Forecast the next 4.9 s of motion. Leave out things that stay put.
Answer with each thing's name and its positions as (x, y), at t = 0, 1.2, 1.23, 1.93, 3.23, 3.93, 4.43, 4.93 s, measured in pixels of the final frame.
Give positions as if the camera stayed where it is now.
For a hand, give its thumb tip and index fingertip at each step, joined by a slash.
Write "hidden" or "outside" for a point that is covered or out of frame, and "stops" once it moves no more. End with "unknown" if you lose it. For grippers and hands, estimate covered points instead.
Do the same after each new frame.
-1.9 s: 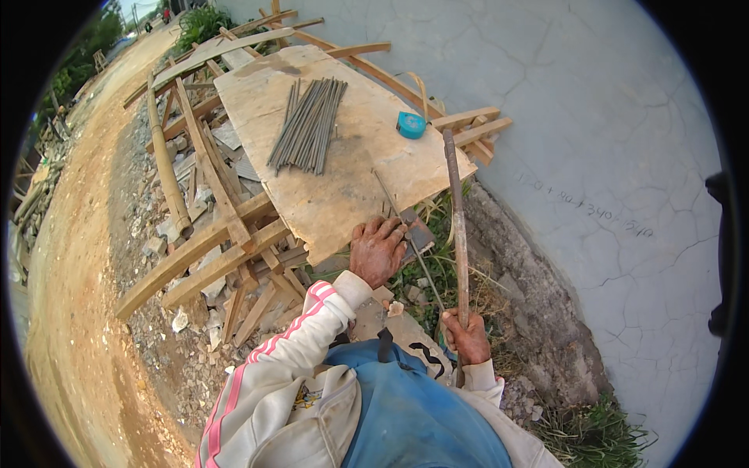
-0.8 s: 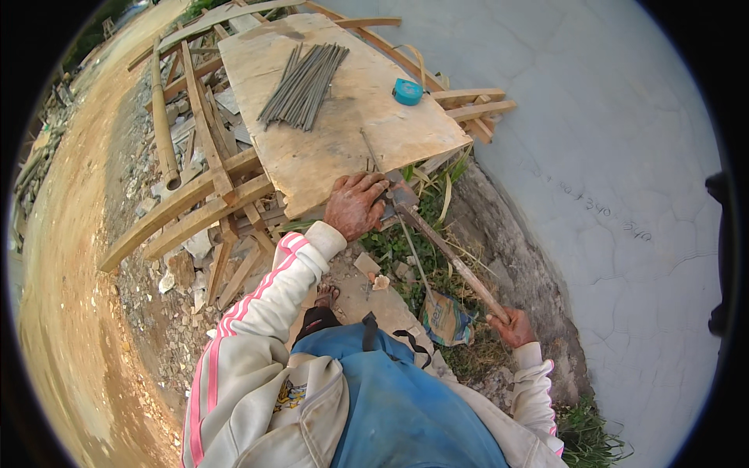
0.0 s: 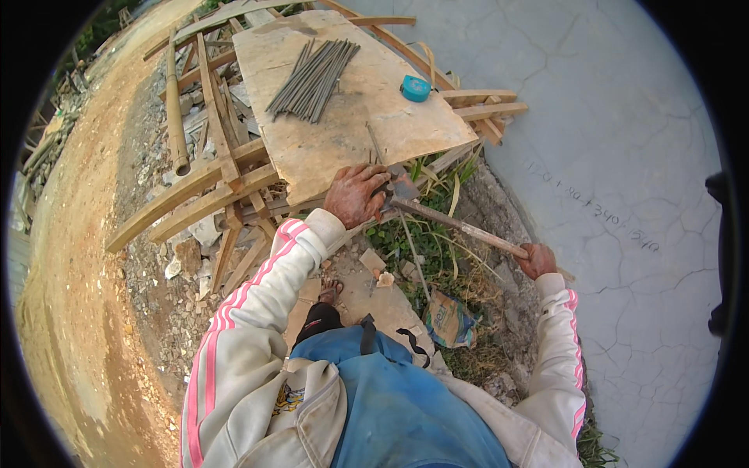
long rusty rebar bending lever: (474, 232) (464, 270) (461, 278) (436, 304) (364, 307) (346, 301) (367, 302) (456, 270)
single steel rebar rod: (398, 211) (398, 206) (396, 206) (400, 204) (379, 203) (370, 207) (387, 204) (394, 202)
left hand: (378, 196)/(385, 175) (395, 279)/(392, 294) (386, 278)/(383, 293) (351, 268)/(339, 263) (316, 224)/(313, 214) (318, 212)/(313, 203) (312, 225)/(308, 216) (330, 227)/(342, 212)
right hand: (514, 257)/(520, 258) (491, 311)/(496, 313) (482, 320)/(489, 324) (437, 349)/(448, 371) (333, 353)/(340, 374) (323, 340)/(328, 358) (327, 352)/(334, 372) (391, 314)/(397, 328)

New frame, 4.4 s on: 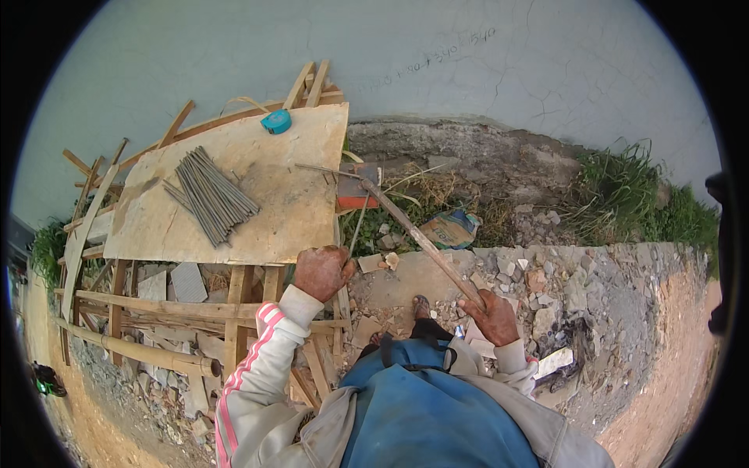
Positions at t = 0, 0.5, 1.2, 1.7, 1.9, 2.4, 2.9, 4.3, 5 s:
long rusty rebar bending lever: (433, 252) (443, 172) (460, 105) (404, 160) (395, 157) (436, 165) (440, 174) (428, 243) (424, 251)
single steel rebar rod: (369, 191) (364, 189) (394, 155) (361, 178) (347, 173) (325, 159) (361, 180) (370, 190) (360, 180)
left hand: (348, 263)/(337, 264) (356, 250)/(348, 235) (387, 205)/(376, 196) (345, 218)/(338, 215) (331, 209)/(326, 208) (322, 212)/(318, 206) (358, 224)/(353, 217) (363, 237)/(358, 218) (351, 219)/(341, 185)
right hand: (461, 302)/(476, 308) (454, 234)/(464, 238) (462, 161)/(458, 161) (426, 191)/(424, 196) (416, 194)/(413, 199) (445, 203)/(441, 204) (451, 210)/(449, 213) (460, 272)/(470, 284) (434, 267)/(439, 277)

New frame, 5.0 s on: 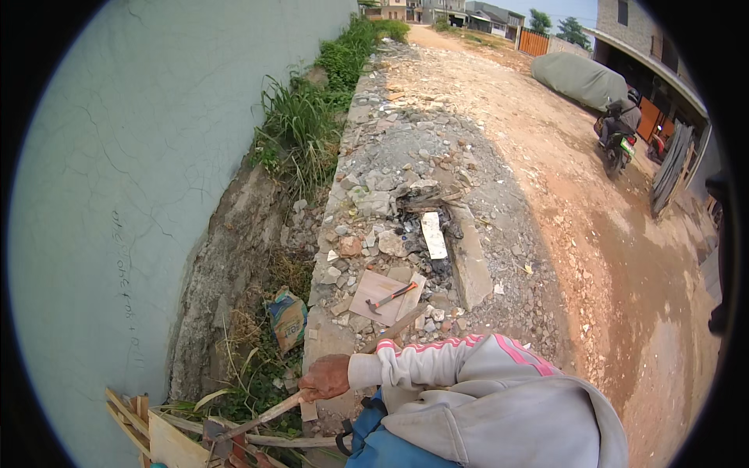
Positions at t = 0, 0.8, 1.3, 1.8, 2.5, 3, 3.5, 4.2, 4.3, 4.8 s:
long rusty rebar bending lever: (287, 405) (282, 409) (285, 394) (280, 389) (281, 390) (283, 392) (286, 397) (289, 402) (284, 395) (209, 341)
single steel rebar rod: (218, 440) (224, 440) (227, 431) (229, 430) (227, 430) (229, 432) (227, 432) (227, 435) (224, 433) (181, 434)
left hand: (255, 449)/(223, 449) (262, 453)/(225, 449) (266, 444)/(221, 441) (259, 439)/(216, 438) (258, 442)/(215, 439) (256, 440)/(214, 437) (256, 439)/(213, 435) (258, 449)/(239, 445) (258, 444)/(246, 444) (221, 467)/(227, 461)
right hand: (302, 402)/(314, 391) (310, 401)/(319, 388) (315, 381)/(330, 368) (312, 375)/(325, 360) (311, 377)/(325, 361) (311, 380)/(327, 365) (311, 392)/(333, 375) (315, 397)/(331, 380) (316, 391)/(327, 373) (242, 361)/(245, 353)

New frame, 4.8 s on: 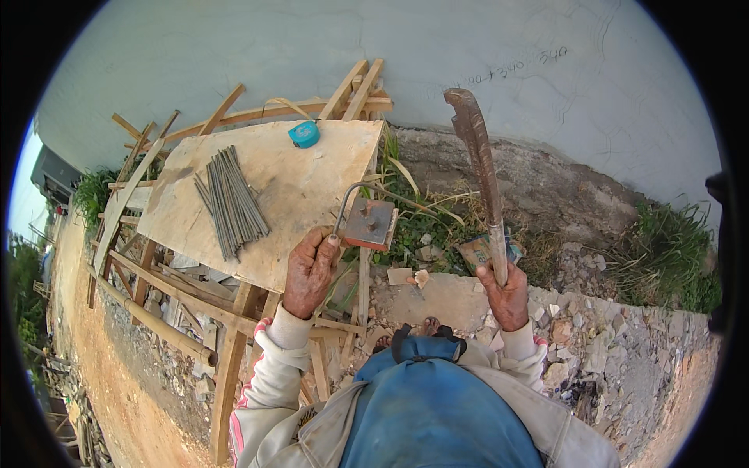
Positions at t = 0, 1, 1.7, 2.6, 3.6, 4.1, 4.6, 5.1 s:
long rusty rebar bending lever: (495, 222) (405, 203) (428, 199) (468, 195) (471, 201) (490, 253) (501, 241) (492, 280)
single steel rebar rod: (372, 185) (355, 215) (359, 217) (359, 215) (365, 217) (372, 216) (379, 216) (383, 217)
left hand: (337, 239)/(347, 244) (335, 244)/(332, 235) (341, 235)/(341, 223) (342, 235)/(341, 223) (341, 235)/(341, 223) (343, 233)/(343, 223) (347, 231)/(347, 224) (347, 230)/(350, 221)
right hand: (476, 268)/(482, 267) (413, 237)/(415, 241) (440, 236)/(447, 237) (488, 196)/(493, 189) (543, 167)/(556, 167) (585, 270)/(595, 276) (603, 273)/(609, 269) (568, 358)/(582, 359)

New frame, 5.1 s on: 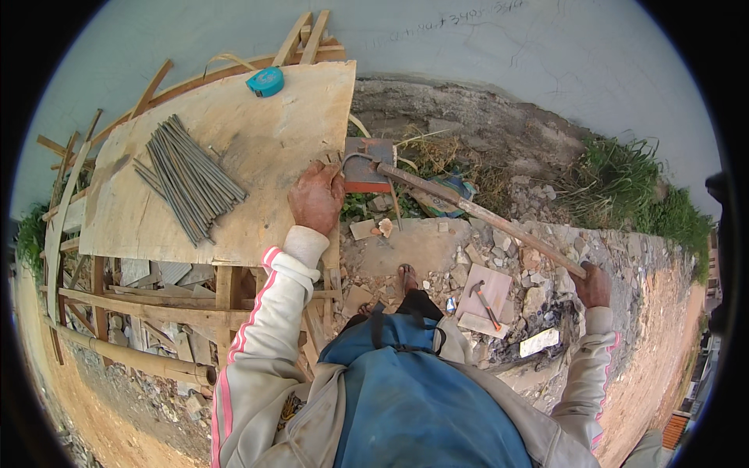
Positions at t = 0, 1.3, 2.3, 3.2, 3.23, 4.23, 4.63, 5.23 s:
long rusty rebar bending lever: (480, 212) (455, 240) (451, 247) (483, 218) (486, 215) (402, 135) (407, 133) (400, 137)
single steel rebar rod: (372, 159) (377, 159) (376, 160) (387, 154) (390, 151) (330, 146) (329, 155) (328, 160)
left hand: (338, 177)/(337, 168) (339, 172)/(337, 164) (337, 171)/(335, 160) (388, 191)/(386, 195) (386, 188)/(387, 194) (319, 179)/(320, 178) (313, 185)/(310, 192) (319, 181)/(311, 174)
right hand: (570, 273)/(580, 272) (522, 333)/(534, 344) (502, 339)/(515, 351) (477, 266)/(485, 271) (475, 260)/(482, 266) (412, 175)/(408, 180) stops

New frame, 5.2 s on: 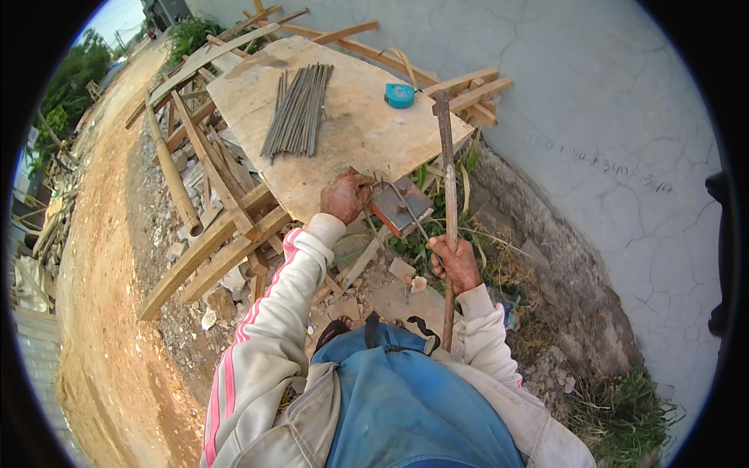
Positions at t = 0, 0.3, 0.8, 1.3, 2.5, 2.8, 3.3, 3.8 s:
long rusty rebar bending lever: (451, 211) (491, 217) (494, 267) (506, 242) (502, 243) (507, 241) stops
right hand: (432, 240)/(432, 247) (470, 253)/(474, 261) (509, 297)/(519, 302) (528, 254)/(538, 252) (528, 252)/(537, 253) (532, 251)/(541, 251) (535, 237)/(550, 244) (533, 240)/(545, 246)

